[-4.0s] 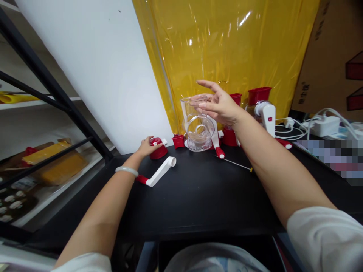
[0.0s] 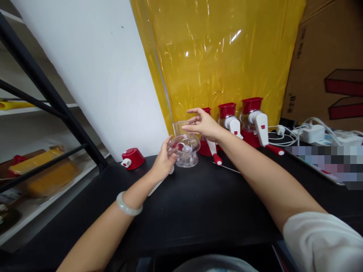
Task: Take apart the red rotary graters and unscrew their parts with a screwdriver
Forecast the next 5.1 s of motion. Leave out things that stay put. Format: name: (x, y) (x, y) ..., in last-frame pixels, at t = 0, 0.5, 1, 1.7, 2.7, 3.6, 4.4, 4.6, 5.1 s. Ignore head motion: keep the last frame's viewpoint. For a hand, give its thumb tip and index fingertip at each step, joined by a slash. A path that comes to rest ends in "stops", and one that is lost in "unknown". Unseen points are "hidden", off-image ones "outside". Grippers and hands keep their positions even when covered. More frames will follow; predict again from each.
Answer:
clear plastic grater housing: (185, 144) (178, 153) (159, 146) (155, 148) (171, 153) (167, 158) stops
black and yellow screwdriver: (234, 171) hidden hidden (224, 179) (185, 131) (207, 139) (209, 147) stops
left hand: (177, 152)/(173, 136) (179, 157)/(169, 142) (146, 146)/(156, 143) (143, 146)/(152, 144) (158, 148)/(163, 153) (151, 150)/(153, 152) (148, 152)/(153, 154) (149, 152)/(154, 153) (151, 150)/(156, 153)
right hand: (182, 129)/(187, 114) (167, 137)/(175, 121) unknown

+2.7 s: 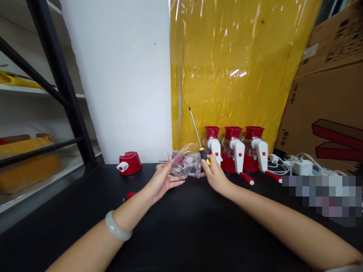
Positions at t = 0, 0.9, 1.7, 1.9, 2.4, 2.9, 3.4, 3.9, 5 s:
clear plastic grater housing: (184, 163) (173, 168) (170, 166) (171, 167) (173, 167) (173, 167) (174, 167) (178, 165) (177, 166)
black and yellow screwdriver: (200, 144) (219, 155) (219, 164) (220, 163) (219, 164) (218, 164) (220, 161) hidden (221, 161)
left hand: (173, 156)/(173, 162) (159, 157)/(161, 159) (154, 159)/(159, 161) (155, 159)/(159, 161) (158, 156)/(162, 161) (158, 157)/(162, 161) (158, 157)/(162, 161) (164, 157)/(166, 159) (166, 157)/(170, 164)
right hand: (201, 161)/(203, 161) (234, 159)/(235, 159) (233, 162)/(234, 164) (234, 161)/(235, 163) (233, 162)/(235, 164) (232, 162)/(234, 164) (233, 162)/(235, 159) unknown

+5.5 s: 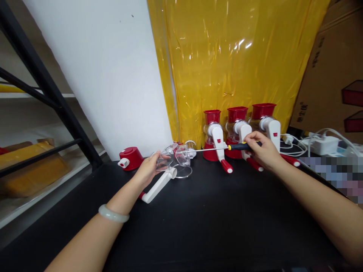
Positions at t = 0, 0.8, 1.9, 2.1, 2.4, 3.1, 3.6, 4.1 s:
right hand: (245, 139)/(247, 142) (251, 133)/(249, 136) (247, 140)/(248, 138) (250, 136)/(246, 139) (247, 137)/(246, 140) (246, 139)/(248, 135) (246, 137)/(245, 137) (246, 141)/(247, 135)

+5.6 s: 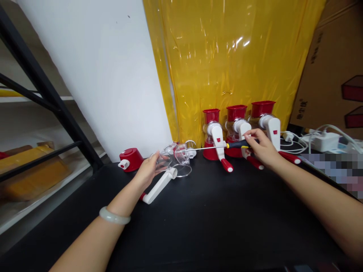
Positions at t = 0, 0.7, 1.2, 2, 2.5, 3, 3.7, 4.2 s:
clear plastic grater housing: (174, 158) (174, 157) (174, 157) (174, 157) (174, 157) (175, 157) (189, 165) (183, 163)
black and yellow screwdriver: (220, 147) (220, 145) (219, 145) (220, 145) (220, 145) (227, 146) (237, 147) (228, 149)
left hand: (160, 151)/(166, 158) (160, 151)/(166, 158) (161, 151)/(166, 158) (161, 151)/(166, 158) (160, 151)/(166, 158) (161, 151)/(166, 159) (175, 157)/(181, 166) (171, 156)/(176, 163)

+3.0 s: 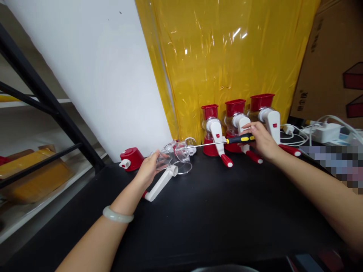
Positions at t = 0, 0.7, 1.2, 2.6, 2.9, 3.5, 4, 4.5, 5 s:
clear plastic grater housing: (175, 156) (189, 163) (183, 161) (186, 161) stops
black and yellow screwdriver: (227, 142) (236, 143) (228, 145) stops
left hand: (161, 150)/(166, 157) (174, 155)/(180, 164) (171, 154)/(176, 162) (171, 157)/(164, 158) (173, 159)/(173, 162) (170, 161)/(174, 163) stops

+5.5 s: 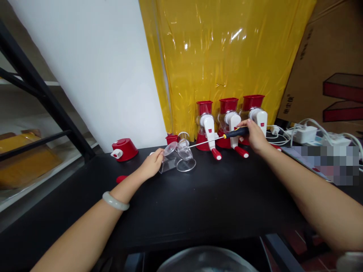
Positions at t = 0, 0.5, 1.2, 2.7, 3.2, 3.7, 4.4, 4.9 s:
right hand: (244, 121)/(240, 127) (238, 128)/(240, 125) (238, 128)/(240, 124) (241, 128)/(242, 125) (239, 125)/(241, 126) (239, 123)/(240, 128) (242, 121)/(239, 128) (241, 125)/(242, 125)

